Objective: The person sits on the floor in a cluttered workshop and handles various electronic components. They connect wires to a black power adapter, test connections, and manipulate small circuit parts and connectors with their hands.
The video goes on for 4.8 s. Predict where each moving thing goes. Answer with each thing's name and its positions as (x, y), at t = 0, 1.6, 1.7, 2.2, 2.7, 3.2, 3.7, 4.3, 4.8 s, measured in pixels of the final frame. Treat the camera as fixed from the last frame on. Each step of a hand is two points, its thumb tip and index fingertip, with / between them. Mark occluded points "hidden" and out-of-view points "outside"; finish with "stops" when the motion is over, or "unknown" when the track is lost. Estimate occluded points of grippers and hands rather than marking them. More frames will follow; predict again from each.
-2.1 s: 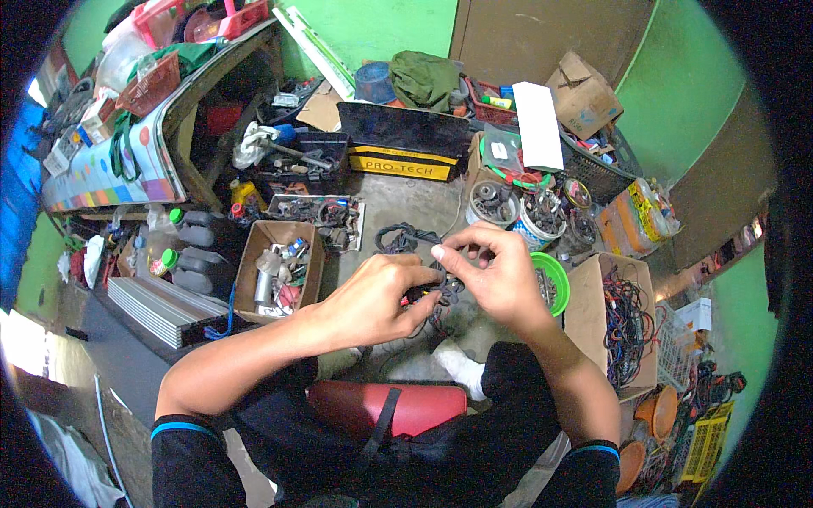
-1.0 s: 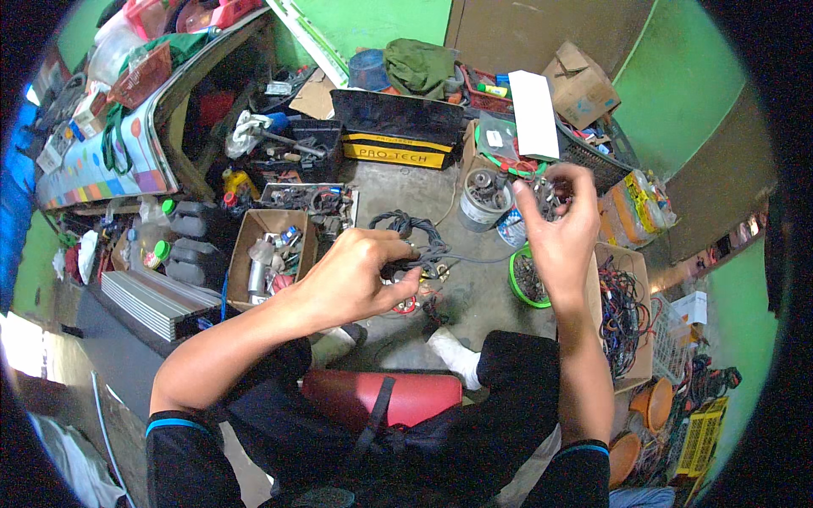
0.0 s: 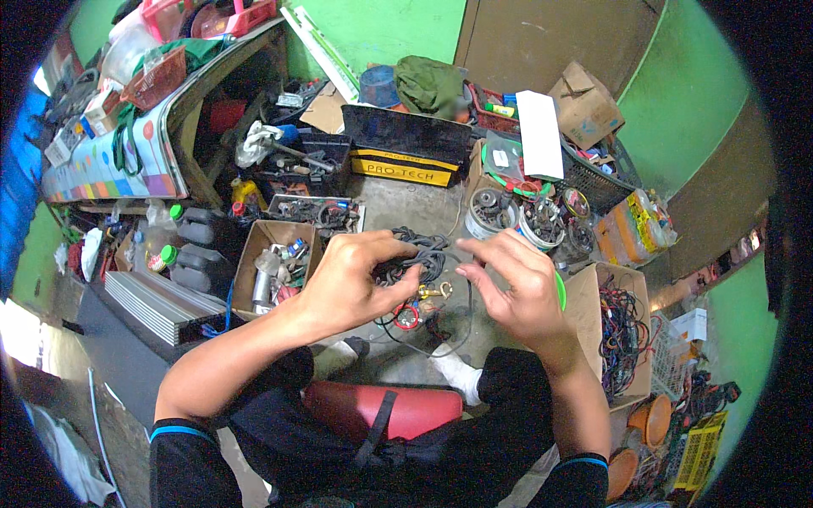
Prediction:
tangled black cable bundle: (417, 258) (411, 214) (413, 214) (425, 247) (432, 258) (423, 253) (436, 264) (443, 252) (439, 252)
left hand: (417, 276)/(415, 255) (403, 221)/(403, 219) (404, 223)/(406, 222) (414, 236)/(419, 249) (425, 247)/(429, 274) (418, 229)/(436, 238) (439, 277)/(441, 253) (441, 269)/(443, 246) (433, 261)/(433, 250)
right hand: (466, 272)/(470, 248) (532, 235)/(531, 226) (521, 237)/(523, 221) (452, 255)/(445, 244) (461, 260)/(457, 246) (465, 256)/(467, 255) (462, 268)/(466, 260) (463, 261)/(470, 248) (456, 262)/(462, 250)

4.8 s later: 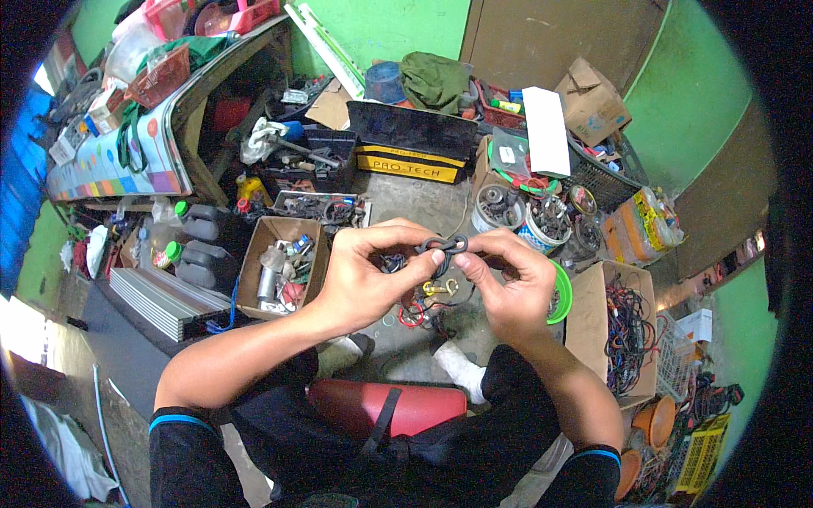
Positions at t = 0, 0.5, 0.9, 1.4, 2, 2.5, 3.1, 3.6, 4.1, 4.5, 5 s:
tangled black cable bundle: (442, 248) (439, 248) (436, 248) (435, 243) (420, 226) (433, 238) (414, 212) (409, 211) (415, 224) (429, 243) (428, 239)
left hand: (436, 257)/(436, 246) (435, 260)/(434, 246) (438, 264)/(436, 250) (436, 262)/(434, 250) (419, 239)/(419, 229) (429, 247)/(433, 238) (417, 231)/(417, 224) (410, 228)/(413, 220) (418, 238)/(421, 229) (434, 257)/(436, 247) (428, 250)/(432, 235)
right hand: (460, 258)/(465, 246) (458, 260)/(461, 247) (459, 260)/(462, 248) (459, 260)/(464, 250) (467, 254)/(464, 243) (456, 259)/(451, 247) (460, 256)/(457, 244) (455, 261)/(454, 250) (454, 261)/(448, 251) (463, 252)/(458, 245) (454, 259)/(448, 251)

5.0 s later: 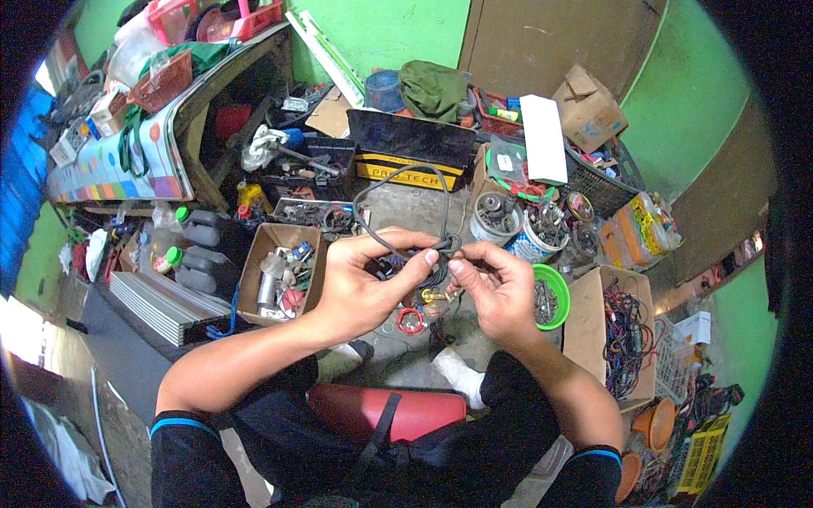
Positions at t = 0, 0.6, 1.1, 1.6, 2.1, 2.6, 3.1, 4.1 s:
tangled black cable bundle: (429, 245) (428, 251) (417, 241) (416, 242) (413, 233) (411, 243) (410, 243) (407, 229)
left hand: (430, 256)/(433, 241) (429, 259)/(432, 249) (424, 249)/(425, 237) (425, 255)/(426, 242) (418, 248)/(417, 235) (422, 254)/(418, 239) (425, 253)/(417, 245) (416, 236)/(408, 231)

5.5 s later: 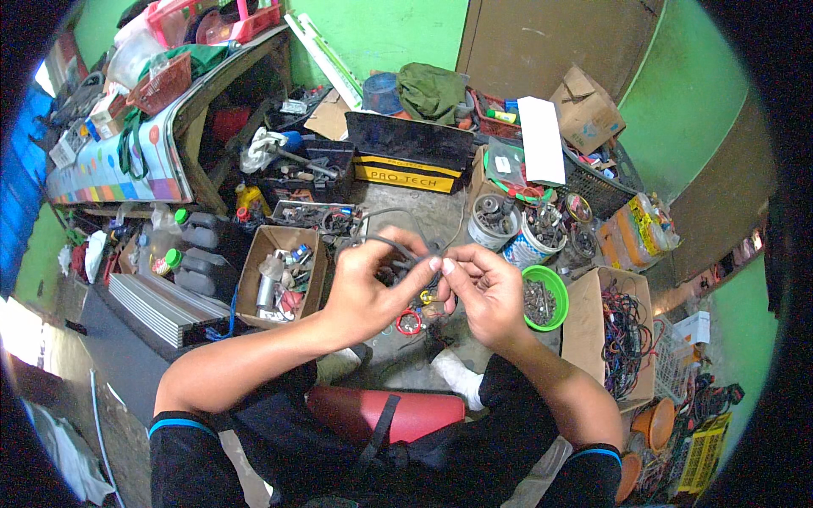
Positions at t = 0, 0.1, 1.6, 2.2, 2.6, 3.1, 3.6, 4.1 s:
tangled black cable bundle: (409, 257) (410, 256) (402, 240) (426, 281) (431, 300) (431, 297) (433, 291) (426, 299)
left hand: (435, 262)/(421, 253) (430, 263)/(418, 256) (421, 246)/(406, 248) (441, 299)/(434, 286) (445, 316)/(434, 303) (446, 305)/(436, 298) (446, 298)/(438, 294) (439, 307)/(430, 304)
right hand: (446, 267)/(439, 263) (444, 268)/(438, 261) (440, 274)/(431, 271) (450, 266)/(449, 271) (570, 200)/(566, 212) (469, 282)/(463, 270) (569, 226)/(566, 214) (502, 265)/(487, 249)

